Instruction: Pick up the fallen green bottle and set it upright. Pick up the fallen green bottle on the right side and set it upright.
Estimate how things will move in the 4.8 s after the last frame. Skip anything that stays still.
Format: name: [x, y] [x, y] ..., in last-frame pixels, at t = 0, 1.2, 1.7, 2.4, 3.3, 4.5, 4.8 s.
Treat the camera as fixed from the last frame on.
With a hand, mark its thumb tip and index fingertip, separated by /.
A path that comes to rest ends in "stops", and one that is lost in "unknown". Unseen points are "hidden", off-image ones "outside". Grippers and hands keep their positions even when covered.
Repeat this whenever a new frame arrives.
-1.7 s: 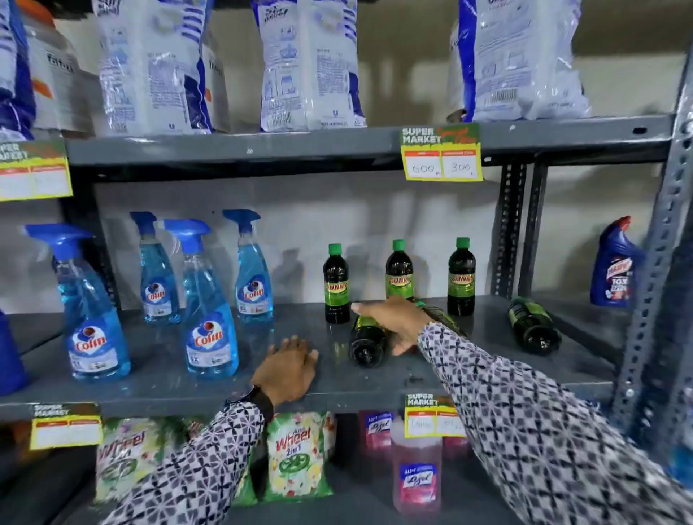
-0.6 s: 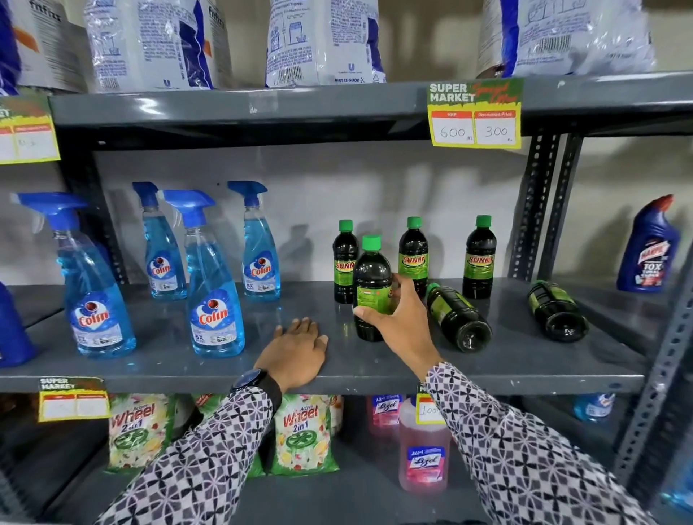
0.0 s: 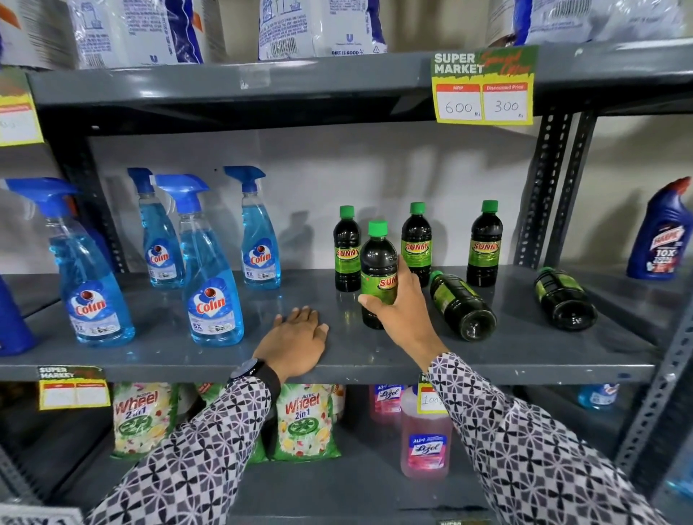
dark Sunny bottle with green cap: [379, 277] [361, 293] [380, 300] stops
dark Sunny bottle with green cap: [461, 306] [461, 306] [461, 306] [461, 308] [467, 273] [458, 272] [460, 273]
left hand: [323, 324]/[314, 309] [321, 326]/[315, 315] [320, 327]/[312, 314] [341, 325]/[333, 321] [340, 327]/[334, 310] stops
right hand: [360, 301]/[393, 256] [347, 336]/[367, 291] [369, 347]/[386, 296] [453, 279]/[476, 280] [440, 295]/[482, 276] [439, 305]/[466, 262] [444, 302]/[468, 270]

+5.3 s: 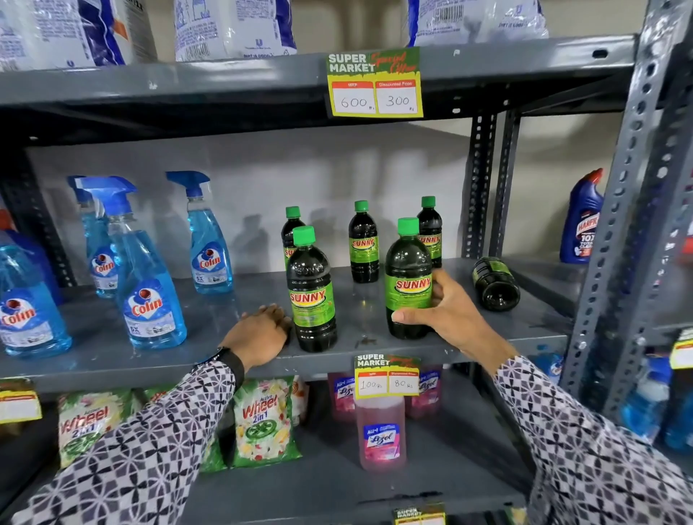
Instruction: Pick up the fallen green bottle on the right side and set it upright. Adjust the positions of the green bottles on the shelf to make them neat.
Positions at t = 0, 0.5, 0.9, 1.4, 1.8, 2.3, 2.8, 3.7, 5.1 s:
dark Sunny bottle with green cap: [310, 292] [310, 292] [310, 292] [310, 292] [310, 292] [310, 292] [310, 292] [310, 292] [297, 287]
dark Sunny bottle with green cap: [494, 284] [494, 284] [493, 284] [491, 284] [489, 239] [481, 255] [481, 255] [498, 271] [503, 277]
left hand: [286, 320]/[285, 311] [285, 321]/[284, 316] [288, 321]/[287, 321] [286, 319]/[288, 314] [288, 317]/[289, 317] [285, 318]/[289, 315] [286, 319]/[289, 315] [286, 320]/[289, 315] [279, 322]/[280, 291]
right hand: [395, 322]/[410, 283] [399, 327]/[413, 284] [473, 249]/[476, 253] [480, 266]/[492, 279] [472, 263]/[506, 243] [475, 277]/[490, 250] [466, 285]/[487, 259] [478, 305]/[509, 274] [308, 329]/[315, 293]

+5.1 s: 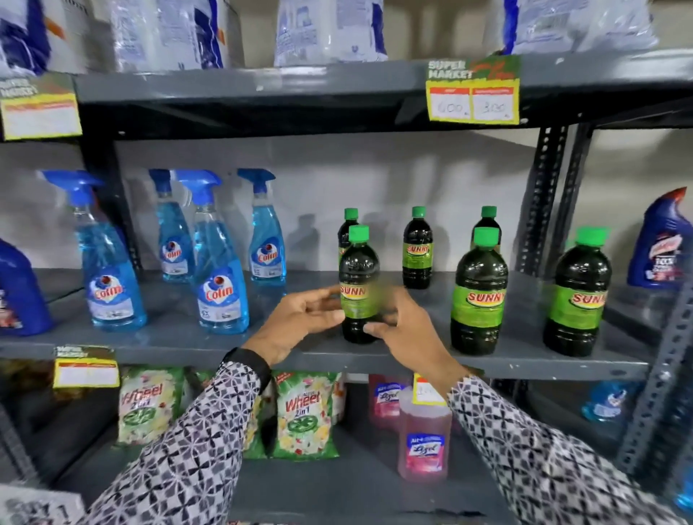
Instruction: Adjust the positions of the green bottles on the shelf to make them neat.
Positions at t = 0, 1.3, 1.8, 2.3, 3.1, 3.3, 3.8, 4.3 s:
dark Sunny bottle with green cap: [480, 293] [480, 293] [465, 292] [449, 294] stops
dark Sunny bottle with green cap: [579, 294] [579, 294] [579, 294] [579, 294] [579, 294] [579, 294] [562, 292] [557, 294]
left hand: [344, 319]/[344, 289] [324, 301]/[335, 305] [458, 322]/[450, 287] [442, 328]/[434, 292] [481, 338]/[487, 316] [563, 332]/[543, 298] [557, 325]/[538, 285] [551, 327]/[533, 287]
right hand: [367, 328]/[376, 294] [479, 318]/[478, 300] [471, 332]/[482, 296] [458, 334]/[467, 296] [596, 318]/[606, 302] [606, 320]/[626, 291] [577, 324]/[578, 293] [569, 328]/[570, 294]

